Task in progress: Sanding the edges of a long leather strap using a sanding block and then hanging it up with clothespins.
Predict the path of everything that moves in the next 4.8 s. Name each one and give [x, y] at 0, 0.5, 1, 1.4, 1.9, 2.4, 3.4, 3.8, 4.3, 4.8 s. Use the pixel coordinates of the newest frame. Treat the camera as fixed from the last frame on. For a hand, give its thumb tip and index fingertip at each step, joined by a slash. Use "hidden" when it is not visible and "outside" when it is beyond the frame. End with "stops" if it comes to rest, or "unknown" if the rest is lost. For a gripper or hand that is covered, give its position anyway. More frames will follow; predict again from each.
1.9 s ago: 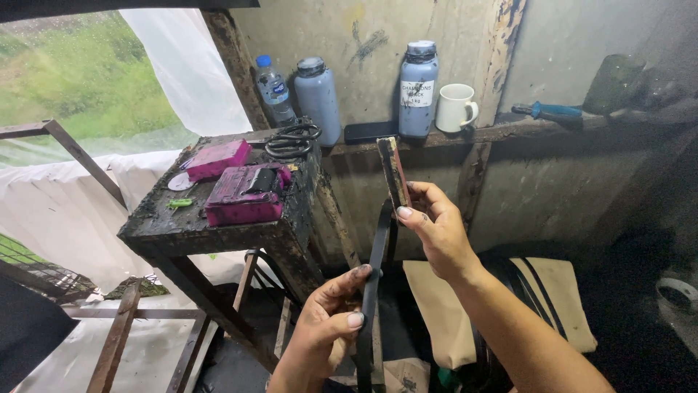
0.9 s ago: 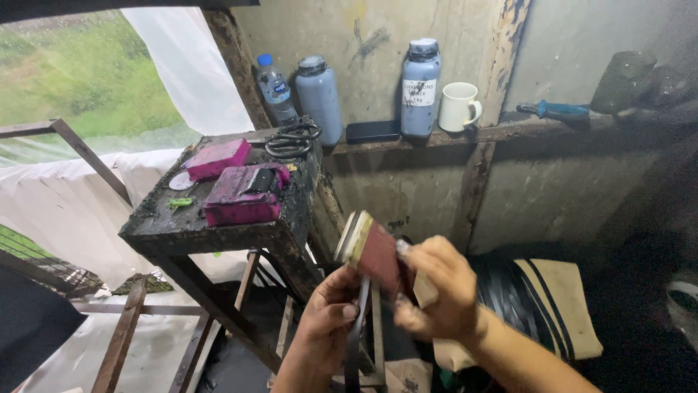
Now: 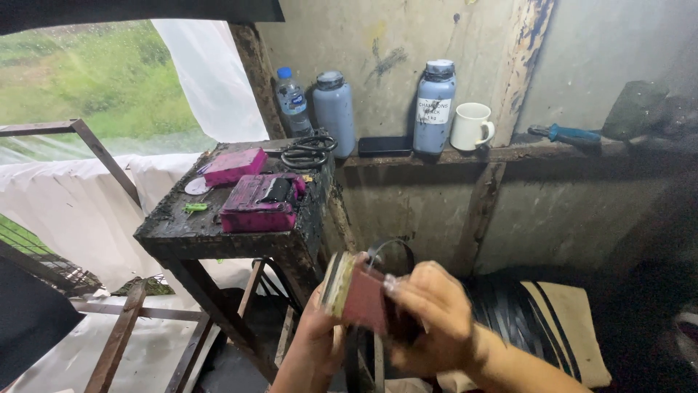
red-brown sanding block: [364, 296] [379, 245] [368, 282] [389, 250] [422, 215] [418, 196] [363, 279] [378, 260] [375, 276] [407, 215]
long black leather strap: [375, 253] [360, 301] [354, 324] [364, 306] [362, 302] [385, 313] [350, 331] [357, 318] [354, 327] [375, 303]
left hand: [357, 311]/[366, 259] [353, 309]/[363, 258] [356, 307]/[369, 276] [357, 314]/[365, 264] [350, 312]/[370, 264] [369, 343]/[377, 309] [348, 315]/[353, 296] [351, 314]/[357, 277] [353, 313]/[360, 292] [366, 314]/[380, 272]
right hand: [377, 328]/[388, 288] [398, 282]/[406, 240] [382, 312]/[395, 278] [405, 291]/[416, 250] [420, 267]/[418, 226] [418, 242]/[420, 209] [384, 318]/[391, 272] [393, 314]/[404, 255] [390, 315]/[399, 265] [414, 258]/[410, 228]

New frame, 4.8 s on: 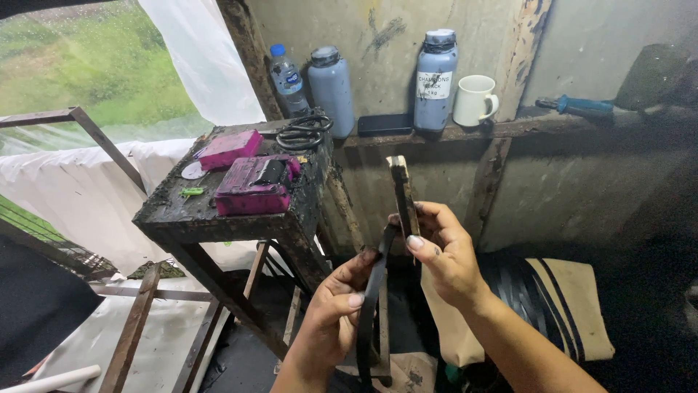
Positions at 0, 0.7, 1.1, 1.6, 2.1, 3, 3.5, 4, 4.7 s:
red-brown sanding block: [404, 196] [400, 184] [367, 299] [372, 293] [393, 237] [403, 209] [408, 179] [374, 271] [360, 323]
long black leather strap: [372, 286] [364, 295] [355, 339] [359, 333] [368, 295] [375, 290] [361, 299] [360, 323] [370, 273]
left hand: [362, 297]/[377, 255] [354, 310]/[369, 264] [355, 300]/[371, 254] [356, 302]/[373, 250] [362, 295]/[371, 254] [367, 298]/[385, 254] [350, 318]/[368, 270] [358, 303]/[362, 275] [351, 275]/[368, 259]
right hand: [410, 241]/[407, 210] [408, 227]/[410, 194] [390, 337]/[394, 279] [399, 343]/[397, 280] [403, 283]/[419, 235] [415, 250]/[408, 221] [414, 218]/[416, 187] [395, 323]/[402, 265] [393, 367]/[386, 301]

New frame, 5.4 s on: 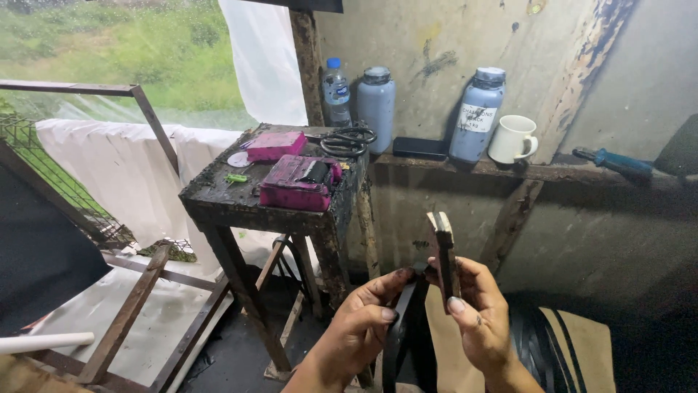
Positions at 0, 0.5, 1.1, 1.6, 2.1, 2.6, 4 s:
red-brown sanding block: [444, 258] [448, 225] [424, 262] [381, 338] [494, 263] [499, 335] [543, 328]
long black leather strap: [401, 306] [408, 309] [392, 314] [395, 292] [383, 323] [374, 326] [367, 310]
left hand: [395, 315]/[411, 275] [389, 326]/[405, 289] [387, 314]/[400, 278] [385, 306]/[397, 273] [379, 323]/[397, 289] [370, 336]/[379, 304] [334, 307]/[368, 288]
right hand: [451, 301]/[447, 260] [450, 267]/[457, 233] [429, 300]/[446, 260] [404, 369]/[410, 321] [484, 287]/[507, 272] [490, 346]/[514, 345] [411, 331]/[396, 336]

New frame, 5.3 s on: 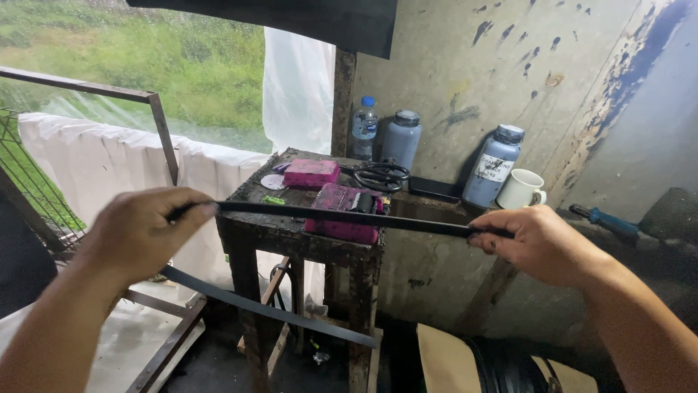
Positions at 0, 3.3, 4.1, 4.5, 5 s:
long black leather strap: [316, 214] [215, 209] [326, 193] [338, 196] [352, 198]
left hand: [210, 211]/[210, 205] [80, 218]/[74, 212] [318, 194]/[322, 190] [327, 192]/[329, 190] [338, 196]/[341, 192]
right hand: [476, 242]/[471, 233] [364, 198]/[355, 187] [363, 195]/[355, 194] [377, 197]/[368, 199] [398, 205]/[387, 198]

